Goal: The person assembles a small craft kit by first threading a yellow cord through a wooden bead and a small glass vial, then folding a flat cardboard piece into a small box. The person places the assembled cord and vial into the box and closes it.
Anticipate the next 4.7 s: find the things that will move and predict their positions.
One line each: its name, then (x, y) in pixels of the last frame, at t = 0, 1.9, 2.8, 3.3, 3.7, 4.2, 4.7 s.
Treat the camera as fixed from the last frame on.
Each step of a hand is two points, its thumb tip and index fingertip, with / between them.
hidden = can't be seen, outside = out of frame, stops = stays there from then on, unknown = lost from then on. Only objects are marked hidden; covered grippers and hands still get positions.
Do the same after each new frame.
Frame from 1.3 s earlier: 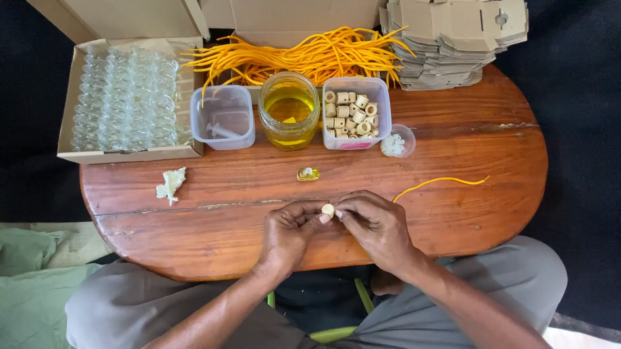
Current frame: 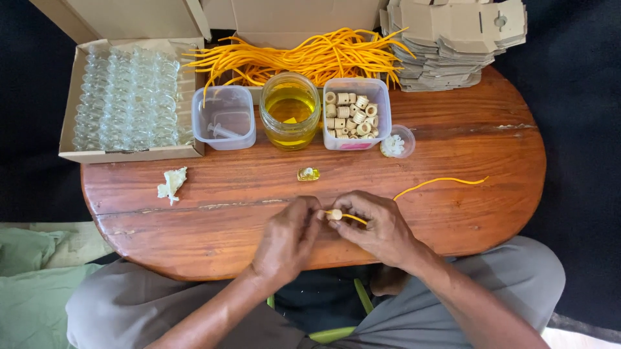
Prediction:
wooden bead cap: (335, 214) (350, 196) (350, 206) (306, 208) (263, 185) (264, 183) (328, 225)
yellow cord: (406, 192) (357, 198) (362, 198) (318, 203) (302, 197) (304, 195) (353, 219)
left hand: (318, 213)/(318, 210) outside (359, 211)/(357, 202) (301, 202)/(304, 189) (256, 176)/(265, 176) (257, 177)/(267, 173) (329, 233)/(319, 181)
right hand: (333, 222)/(329, 209) (394, 206)/(394, 206) (382, 196)/(385, 205) (337, 218)/(339, 235) (351, 215)/(345, 222) (356, 210)/(356, 222) (351, 229)/(335, 199)

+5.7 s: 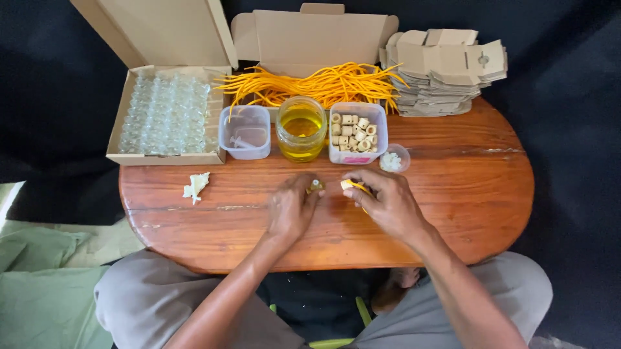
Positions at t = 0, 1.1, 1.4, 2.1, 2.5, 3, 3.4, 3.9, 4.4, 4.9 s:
wooden bead cap: (346, 184) (344, 201) (343, 204) (347, 208) (348, 209) (347, 211) (347, 207) (346, 202) (348, 211) (345, 207)
yellow cord: (359, 186) (355, 199) (353, 201) (357, 219) (360, 219) (358, 222) (346, 220) (353, 212) (359, 215) (400, 191)
small glass vial of yellow liquid: (314, 187) (335, 206) (333, 207) (337, 211) (338, 211) (337, 215) (338, 216) (331, 209) stops
left hand: (323, 193)/(319, 182) (340, 213)/(341, 200) (340, 214)/(340, 203) (343, 220)/(340, 212) (341, 219)/(339, 213) (339, 220)/(335, 223) (344, 224)/(334, 220) (340, 214)/(339, 204) (342, 218)/(343, 208) (341, 216)/(339, 210)
right hand: (349, 193)/(344, 178) (344, 211)/(343, 189) (357, 211)/(345, 190) (359, 206)/(342, 199) (356, 208)/(346, 205) (355, 209)/(343, 207) (348, 215)/(365, 223) (345, 232)/(346, 180) (369, 196)/(365, 183) (349, 210)/(341, 200)

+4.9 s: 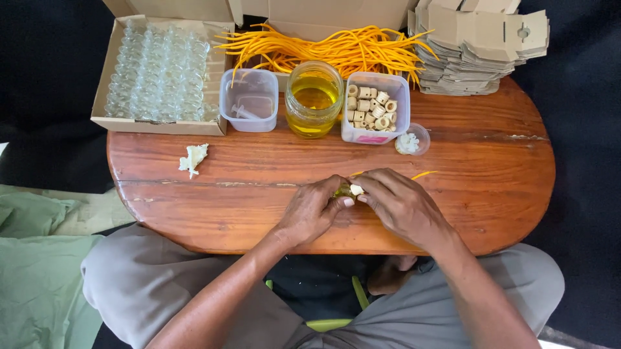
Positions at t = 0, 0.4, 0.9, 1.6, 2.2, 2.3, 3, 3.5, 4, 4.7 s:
wooden bead cap: (356, 190) (356, 192) (356, 189) (357, 199) (354, 191) (353, 188) (330, 166) (323, 162) (325, 163) (328, 156)
yellow cord: (419, 175) (419, 180) hidden hidden (368, 191) (368, 193) (371, 175) (360, 177) (345, 155) (348, 153)
small glass vial of yellow liquid: (343, 192) (343, 194) (343, 192) (344, 198) (338, 192) (337, 189) (320, 171) (315, 166) (322, 169) (324, 164)
left hand: (352, 200)/(349, 193) (348, 201)/(346, 193) (349, 200)/(347, 192) (349, 207)/(342, 203) (348, 202)/(346, 190) (345, 199)/(347, 185) (326, 178)/(322, 164) (322, 176)/(318, 160) (321, 175)/(320, 160) (320, 169)/(324, 152)
right hand: (362, 194)/(354, 182) (360, 193)/(360, 187) (356, 195)/(352, 182) (350, 206)/(368, 202) (345, 198)/(353, 181) (339, 205)/(349, 168) (420, 181)/(421, 205) (404, 194)/(409, 217) (373, 186)/(363, 166) (394, 131)/(391, 123)

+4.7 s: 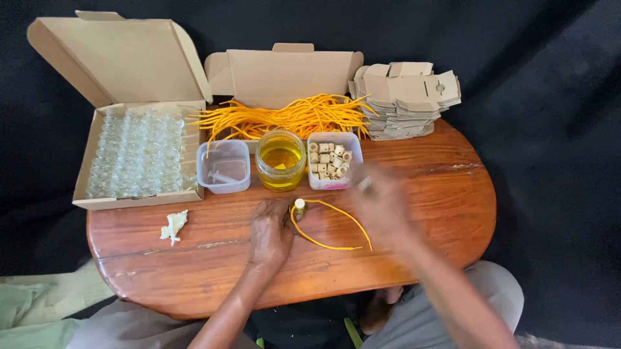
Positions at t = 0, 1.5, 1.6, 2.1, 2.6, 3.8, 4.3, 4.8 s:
wooden bead cap: (300, 204) (318, 198) (327, 197) (347, 200) (357, 200) stops
yellow cord: (315, 201) (331, 192) (339, 191) (359, 193) (375, 197) stops
small glass vial of yellow liquid: (297, 211) (314, 204) (321, 203) (341, 205) (354, 205) stops
flat cardboard box blank: (411, 89) (413, 88) (413, 88) (420, 88) (420, 99) (419, 93) (448, 80) (367, 277)
left hand: (295, 216)/(296, 200) (310, 210)/(312, 198) (318, 210)/(319, 199) (336, 212)/(337, 201) (325, 223)/(328, 212) (407, 145)/(392, 140) (404, 116)/(400, 119) (338, 240)/(338, 233)
right hand: (351, 177)/(347, 171) (404, 110)/(399, 101) (404, 109)/(399, 102) (432, 91)/(433, 95) (426, 112)/(428, 116) (424, 95)/(426, 101) (473, 81)/(473, 83) (395, 271)/(392, 266)

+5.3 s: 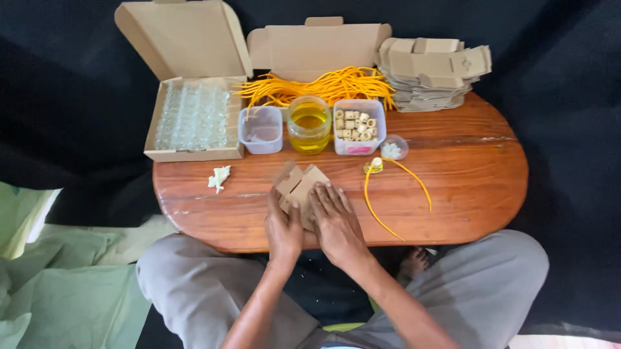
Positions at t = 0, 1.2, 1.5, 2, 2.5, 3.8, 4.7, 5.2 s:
flat cardboard box blank: (303, 192) (304, 194) (310, 193) (307, 190) (315, 215) (305, 201) (297, 202) (295, 199)
left hand: (294, 206)/(275, 184) (305, 206)/(302, 174) (307, 203)/(302, 172) (304, 202)/(299, 172) (300, 244)/(305, 231) (303, 208)/(294, 178) (290, 207)/(274, 180) (287, 211)/(271, 186)
right hand: (312, 219)/(310, 196) (325, 257)/(327, 200) (326, 224)/(335, 195) (306, 247)/(311, 186) (329, 247)/(321, 232) (312, 265)/(314, 203) (286, 235)/(292, 180) (299, 254)/(294, 202)

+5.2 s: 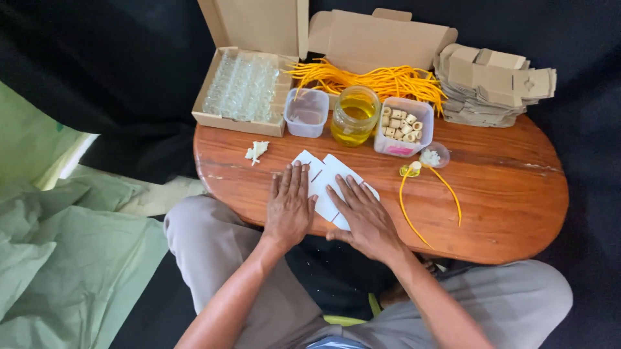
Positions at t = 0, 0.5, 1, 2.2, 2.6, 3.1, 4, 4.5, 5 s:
flat cardboard box blank: (328, 187) (334, 190) (334, 188) (334, 188) (336, 189) (331, 186) (338, 189) (341, 188) (335, 194)
left hand: (317, 197)/(306, 170) (317, 197)/(307, 168) (317, 197)/(307, 168) (317, 198)/(307, 170) (317, 198)/(307, 167) (317, 195)/(307, 168) (332, 240)/(334, 201) (356, 200)/(358, 171) (320, 250)/(329, 204)
right hand: (323, 240)/(327, 190) (339, 231)/(345, 200) (333, 263)/(340, 205) (332, 240)/(347, 191) (356, 229)/(365, 198) (318, 219)/(329, 175) (337, 255)/(349, 197) (337, 255)/(349, 199) (338, 248)/(345, 203)

